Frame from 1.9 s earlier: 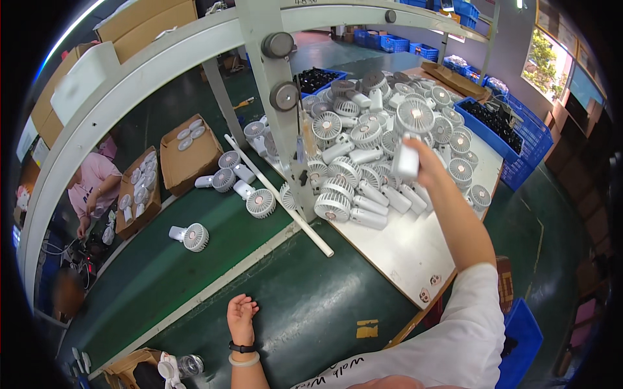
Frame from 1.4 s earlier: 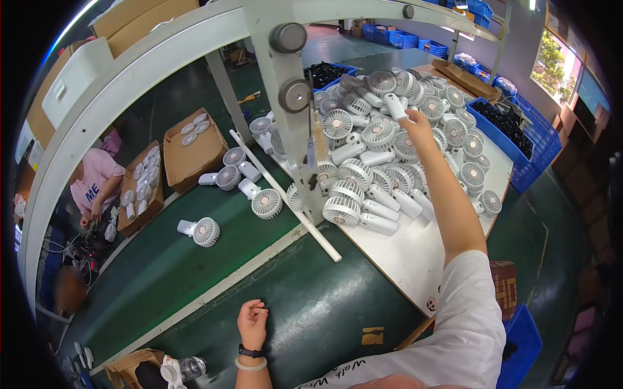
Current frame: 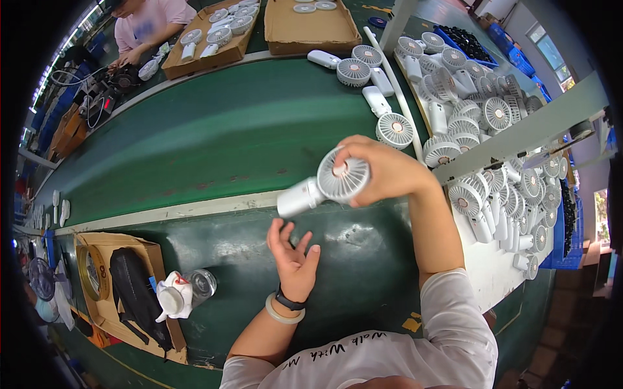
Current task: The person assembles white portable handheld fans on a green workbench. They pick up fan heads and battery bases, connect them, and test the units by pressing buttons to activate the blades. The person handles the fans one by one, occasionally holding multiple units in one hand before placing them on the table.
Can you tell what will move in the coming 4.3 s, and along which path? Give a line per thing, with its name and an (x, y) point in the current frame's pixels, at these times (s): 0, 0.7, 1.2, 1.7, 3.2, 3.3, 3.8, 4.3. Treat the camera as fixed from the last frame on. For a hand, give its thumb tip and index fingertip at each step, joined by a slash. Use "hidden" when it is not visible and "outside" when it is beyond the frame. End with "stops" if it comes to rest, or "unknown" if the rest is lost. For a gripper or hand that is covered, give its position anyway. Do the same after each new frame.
white handheld fan: (326, 184) (348, 202) (320, 200) (320, 203) (335, 201) (336, 201) (335, 202) (306, 217)
left hand: (316, 245)/(292, 223) (337, 256)/(334, 228) (335, 250)/(331, 228) (339, 255)/(327, 230) (341, 257)/(344, 237) (342, 258)/(344, 238) unknown
right hand: (357, 202)/(343, 167) (340, 188)/(340, 166) (344, 213)/(337, 195) (332, 230)/(325, 211) (337, 224)/(328, 210) (337, 225)/(328, 209) (339, 225)/(328, 211) (335, 215)/(330, 197)

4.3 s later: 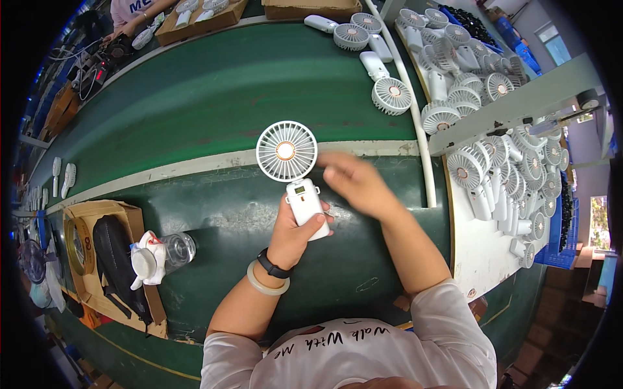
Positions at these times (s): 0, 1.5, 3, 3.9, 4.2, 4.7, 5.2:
white handheld fan: (295, 177) (277, 183) (337, 182) (364, 158) (342, 184) (271, 199) (261, 209)
white handheld fan: (386, 87) (336, 143) (314, 135) (333, 146) (311, 160) (329, 155) (326, 160)
left hand: (322, 216)/(311, 190) (314, 221)/(310, 205) (346, 241)/(326, 206) (290, 314)/(290, 310) (330, 271)/(304, 232) (297, 233)/(283, 206) (303, 240)/(296, 225)
right hand: (325, 174)/(321, 156) (354, 161)/(331, 154) (338, 186)/(324, 164) (374, 154)/(343, 138) (344, 186)/(318, 171) (331, 178)/(321, 162) (326, 183)/(317, 168)

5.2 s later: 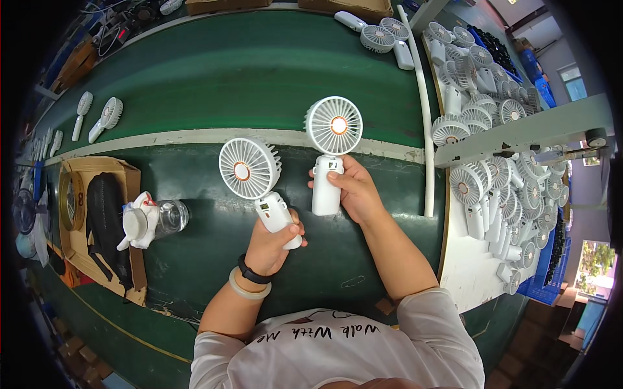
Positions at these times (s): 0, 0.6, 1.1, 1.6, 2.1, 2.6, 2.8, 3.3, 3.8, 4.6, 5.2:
white handheld fan: (260, 190) (262, 189) (260, 189) (263, 191) (265, 195) (266, 196) (267, 195) (256, 187) (264, 205) (246, 216) (252, 219)
white handheld fan: (332, 151) (331, 151) (290, 184) (294, 189) (297, 194) (298, 196) (300, 196) (286, 178) (295, 200) (277, 205) (284, 209)
white handheld fan: (368, 34) (368, 34) (368, 34) (368, 34) (354, 46) (358, 37) (363, 37) (342, 130) (346, 153) (345, 178) (335, 191)
white handheld fan: (398, 39) (398, 39) (398, 39) (398, 39) (398, 39) (394, 34) (395, 40) (387, 118) (411, 142) stops
left hand: (297, 226)/(292, 211) (294, 229)/(289, 204) (285, 229)/(291, 190) (289, 229)/(299, 204) (292, 234)/(297, 207) (294, 238)/(297, 209) (296, 237)/(299, 209) (295, 227)/(297, 193) (291, 253)/(298, 213) (273, 266)/(281, 216) (282, 270)/(285, 216)
right hand: (329, 173)/(321, 158) (328, 175)/(321, 160) (301, 209)/(301, 195) (356, 57)/(369, 29) (365, 50)/(366, 36) (374, 59)/(394, 51) (369, 68)/(391, 61) (366, 171)/(386, 149) (363, 191)/(378, 165) (362, 201)/(334, 192) (330, 218)/(326, 196)

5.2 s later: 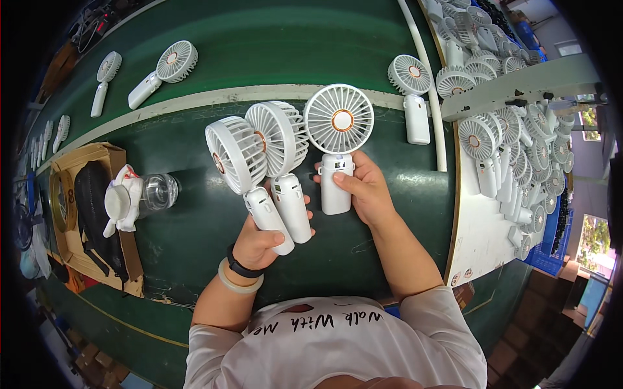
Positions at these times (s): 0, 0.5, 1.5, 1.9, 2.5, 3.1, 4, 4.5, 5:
white handheld fan: (247, 182) (245, 182) (262, 186) (400, 133) (449, 162) (482, 214) (484, 226) (493, 233) (493, 233)
white handheld fan: (282, 167) (280, 166) (280, 149) (434, 151) (475, 186) (487, 191) (493, 210) (509, 220) hidden
white handheld fan: (338, 144) (345, 142) (304, 124) (460, 175) (493, 212) (491, 177) (508, 206) (522, 211) hidden
white handheld fan: (413, 94) (413, 94) (413, 94) (413, 94) (413, 94) (413, 94) (413, 94) (413, 94) (382, 94)
left hand: (284, 237)/(284, 177) (285, 235)/(281, 176) (307, 242)/(290, 190) (285, 207)/(278, 180) (288, 208)/(284, 185) (284, 204)/(282, 182) (293, 206)/(292, 187) (297, 213)/(299, 193) (311, 213)/(308, 190)
right hand: (334, 174)/(329, 152) (339, 171)/(335, 150) (286, 237)/(292, 168) (466, 189)/(407, 133) (499, 223)/(467, 172) (464, 238)/(464, 203) (482, 242)/(507, 221) (416, 155)/(431, 137) (371, 130)/(363, 99)

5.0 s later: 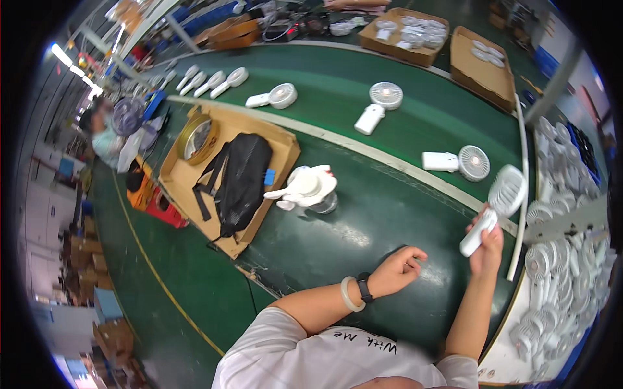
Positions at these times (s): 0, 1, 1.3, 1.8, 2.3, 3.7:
white handheld fan: (496, 208) (448, 219) (453, 218) (441, 218) (428, 217) (419, 224)
white handheld fan: (459, 162) (459, 162) (459, 162) (459, 162) (494, 165) (473, 214)
left hand: (417, 272)/(424, 255) (425, 271)/(430, 256) (420, 267)/(426, 255) (411, 253)/(429, 255) (419, 263)/(419, 245) (417, 280)/(417, 261)
right hand: (483, 229)/(483, 207) (445, 240)/(439, 225) (441, 240)/(437, 225) (433, 242)/(422, 231) (474, 180)/(485, 169) (457, 233)/(458, 220)

